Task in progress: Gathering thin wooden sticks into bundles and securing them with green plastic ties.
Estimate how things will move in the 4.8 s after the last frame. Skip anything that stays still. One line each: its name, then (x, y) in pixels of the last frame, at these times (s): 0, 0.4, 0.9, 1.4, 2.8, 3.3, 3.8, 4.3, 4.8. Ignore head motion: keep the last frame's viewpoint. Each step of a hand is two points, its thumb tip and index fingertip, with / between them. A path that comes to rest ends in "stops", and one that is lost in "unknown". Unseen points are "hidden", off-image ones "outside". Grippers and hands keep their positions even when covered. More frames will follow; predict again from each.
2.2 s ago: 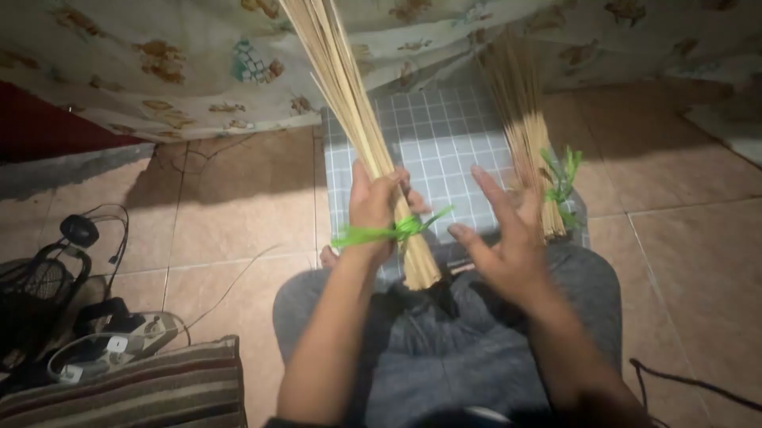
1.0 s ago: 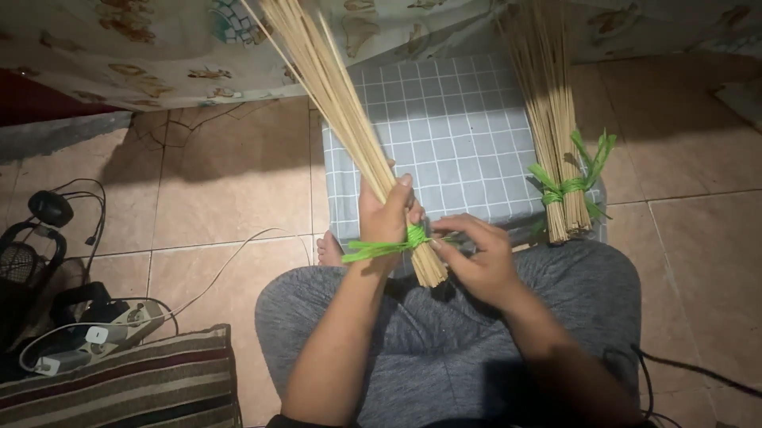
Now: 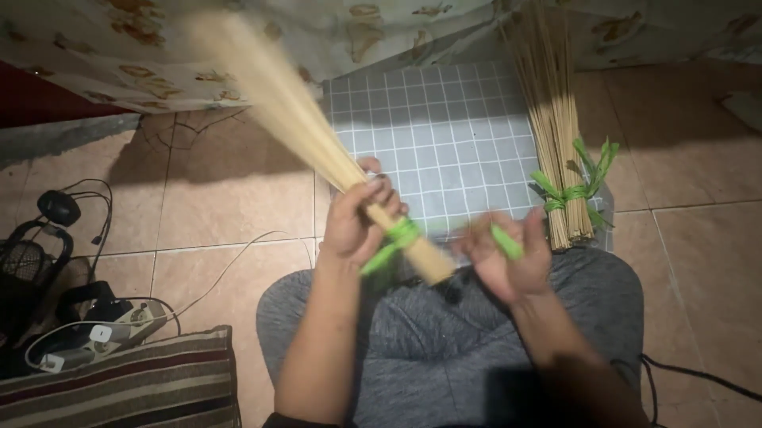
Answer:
bundle of thin wooden sticks: (319, 145) (311, 142) (287, 133) (209, 178) (367, 147) (382, 137) (388, 142) (402, 149) (397, 142)
green plastic tie: (405, 234) (424, 251) (436, 250) (489, 263) (484, 142) stops
left hand: (377, 179)/(372, 165) (395, 184)/(403, 187) (396, 172)/(402, 194) (261, 171)/(275, 186) (392, 179)/(365, 161) (396, 168)/(360, 140) (388, 177)/(366, 167) (395, 192)/(376, 174) (398, 175)/(370, 165)
right hand: (542, 203)/(497, 244) (493, 187)/(475, 191) (418, 251)/(435, 231) (483, 266)/(499, 259) (410, 256)/(435, 207) (441, 234)/(459, 192) (412, 249)/(423, 207) (432, 248)/(440, 220) (569, 207)/(607, 181)

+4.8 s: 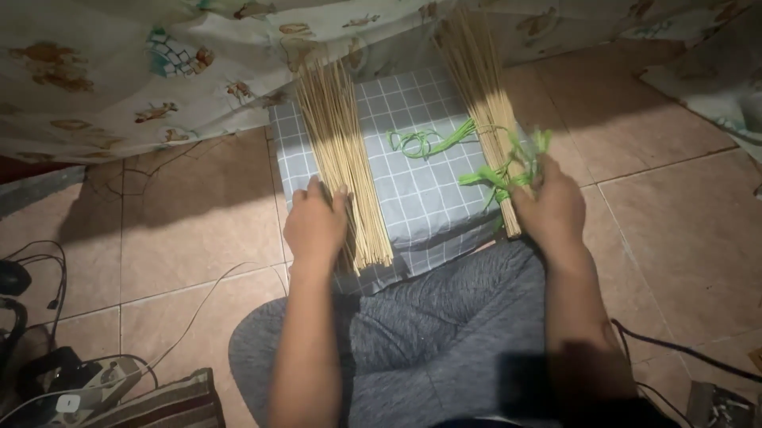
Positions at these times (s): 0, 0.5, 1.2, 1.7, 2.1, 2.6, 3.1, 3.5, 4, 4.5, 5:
bundle of thin wooden sticks: (495, 119) (555, 113) (269, 163) (280, 160) (278, 158) (264, 164) (271, 178) (268, 171) (195, 172) (236, 167) (313, 170)
green plastic tie: (524, 176) (587, 204) (349, 258) (356, 260) (361, 261) (360, 259) (342, 266) (371, 269) (394, 262) (494, 65) (443, 136)
left hand: (342, 189)/(315, 182) (342, 183)/(329, 166) (323, 197)/(316, 175) (341, 202)/(330, 185) (346, 203)/(333, 187) (337, 206)/(325, 191) (302, 182)/(307, 181) (330, 195)/(339, 200) (300, 191)/(318, 214) (306, 190)/(287, 178) (357, 197)/(368, 212)
right hand: (511, 192)/(541, 162) (588, 230)/(634, 162) (369, 268)/(361, 238) (376, 261)/(370, 261) (377, 258)/(372, 263) (365, 261)/(373, 260) (418, 274)/(425, 300) (454, 174)/(423, 177) (380, 275)/(383, 265) (466, 58)/(478, 50) (402, 217)/(410, 191)

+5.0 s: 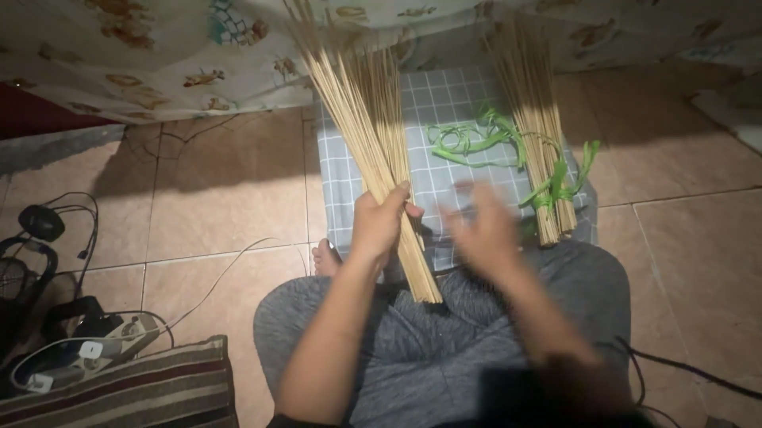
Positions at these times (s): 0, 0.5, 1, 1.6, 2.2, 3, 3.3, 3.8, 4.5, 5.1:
bundle of thin wooden sticks: (367, 152) (371, 147) (349, 154) (356, 156) (358, 154) (365, 151) (365, 151) hidden hidden hidden
bundle of thin wooden sticks: (542, 131) (542, 131) (542, 131) (542, 131) (542, 131) (547, 132) (608, 140) (372, 144) (342, 147) (342, 152)
green plastic tie: (568, 190) (568, 190) (568, 190) (568, 190) (568, 190) (571, 185) (631, 196) (463, 249) (405, 257) (407, 257)
left hand: (406, 184)/(414, 202) (410, 191)/(407, 186) (361, 190)/(336, 168) (373, 183)/(346, 171) (358, 177)/(350, 174) (359, 173)/(352, 169) (360, 167)/(346, 153) (431, 187)/(440, 162) (392, 174)/(400, 167) (391, 172)/(401, 168)
right hand: (445, 211)/(456, 186) (401, 260)/(424, 201) (436, 237)/(450, 194) (431, 238)/(434, 208) (451, 231)/(444, 209) (561, 202)/(570, 183) (619, 206)/(635, 167) (458, 272)/(464, 219) (427, 259)/(422, 261) (429, 258)/(425, 263)

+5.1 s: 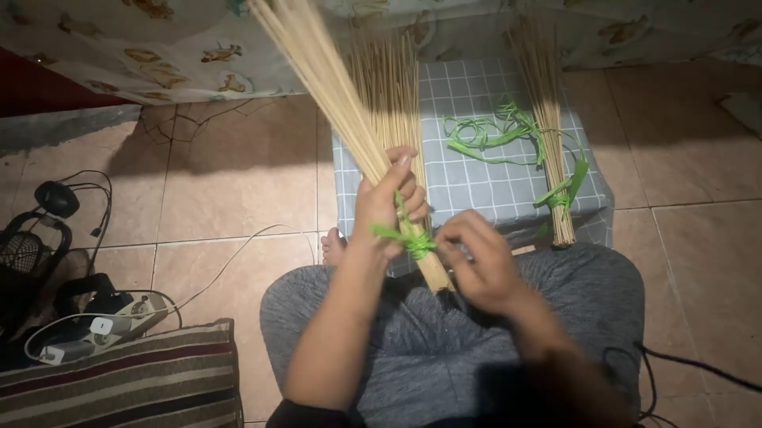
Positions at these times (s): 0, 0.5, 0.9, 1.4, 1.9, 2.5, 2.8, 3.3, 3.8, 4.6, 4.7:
bundle of thin wooden sticks: (355, 133) (303, 133) (336, 127) (300, 119) (266, 123) (330, 136) (371, 117) (446, 128) (436, 140) (428, 135) (428, 135)
green plastic tie: (416, 243) (409, 229) (449, 245) (436, 226) (438, 248) (521, 135) (518, 148) stops
left hand: (404, 156)/(415, 152) (359, 144)/(373, 135) (430, 176)/(450, 164) (399, 152)/(413, 140) (355, 151)/(362, 138) (384, 155)/(396, 154) (430, 167)/(442, 171) (392, 149)/(365, 134) (400, 165)/(376, 148) (421, 188)/(413, 190) (423, 189)/(414, 192)
right hand: (438, 245)/(434, 250) (554, 192)/(499, 155) (462, 221)/(443, 199) (422, 253)/(441, 192) (414, 257)/(411, 246) (528, 126)/(549, 104) (410, 253)/(415, 201) (444, 207)/(448, 194) (435, 208)/(458, 174) (440, 210)/(444, 184) (440, 210)/(444, 184)

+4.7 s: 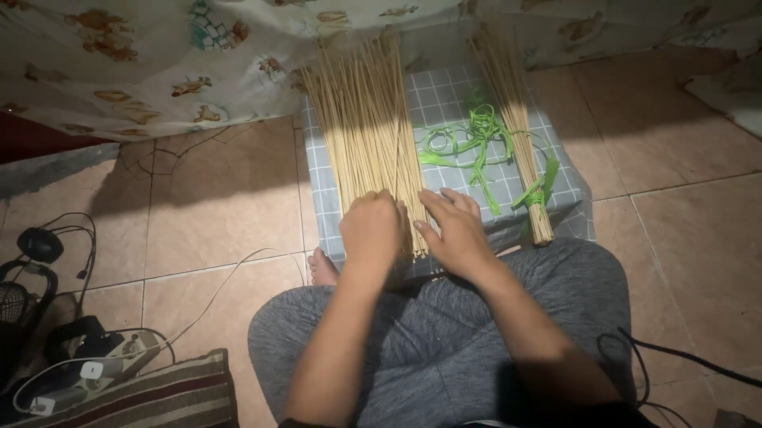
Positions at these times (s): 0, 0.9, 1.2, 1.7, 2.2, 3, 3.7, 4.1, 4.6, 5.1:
bundle of thin wooden sticks: (518, 136) (516, 136) (525, 128) (552, 127) (525, 90) (359, 140) (325, 144) (328, 149) (337, 159) (278, 154)
green plastic tie: (483, 157) (483, 157) (483, 157) (483, 157) (454, 181) stops
green plastic tie: (537, 195) (530, 194) (542, 194) (575, 220) (534, 162) (416, 249) (389, 252) (394, 256) (390, 266) (394, 255)
left hand: (397, 206)/(389, 210) (389, 190)/(387, 178) (389, 185)/(387, 175) (395, 192)/(394, 175) (435, 208)/(436, 194) (369, 165)/(405, 159) (377, 188)/(373, 165) (379, 194)/(372, 174) (374, 195)/(371, 178) (364, 202)/(368, 191)
right hand: (417, 224)/(419, 198) (519, 212)/(553, 172) (530, 215)/(555, 181) (584, 233)/(597, 183) (548, 174)/(554, 127) (422, 265)/(419, 200) (405, 254)/(400, 253) (405, 256)/(403, 254) (424, 250)/(422, 253) (421, 236)/(421, 239)

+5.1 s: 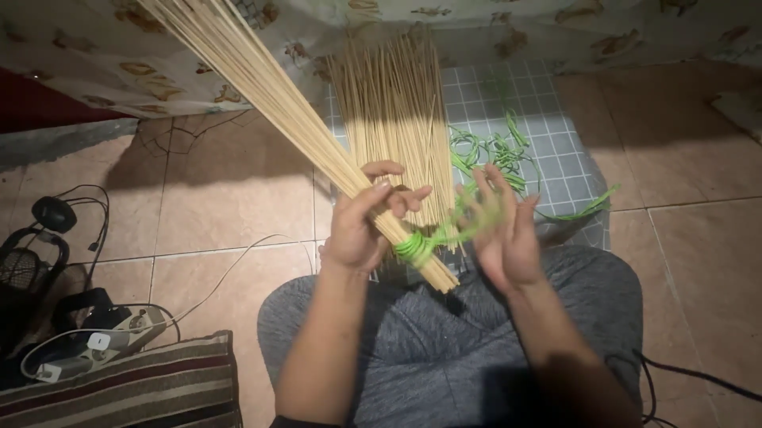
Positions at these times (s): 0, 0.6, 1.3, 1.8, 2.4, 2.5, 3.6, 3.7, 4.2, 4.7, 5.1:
bundle of thin wooden sticks: (312, 137) (325, 117) (330, 131) (372, 137) (390, 139) (382, 132) (403, 144) stops
green plastic tie: (417, 247) (454, 287) (548, 143) (533, 143) stops
left hand: (394, 191)/(397, 182) (410, 177)/(414, 164) (389, 174)/(398, 162) (416, 177)/(422, 174) (412, 169)/(408, 173) (409, 169)/(381, 158) (378, 187)/(368, 171) (379, 183)/(371, 170) (409, 189)/(394, 168) (384, 186)/(353, 171) (376, 192)/(352, 192)
right hand: (443, 230)/(443, 234) (417, 264)/(419, 268) (532, 120)/(540, 122) (455, 236)/(450, 210) (420, 252)/(435, 217) (450, 234)/(477, 197) (424, 223)/(433, 194) (427, 220)/(438, 193) (456, 201)/(459, 182) (462, 197)/(474, 181) (471, 194)/(487, 183)

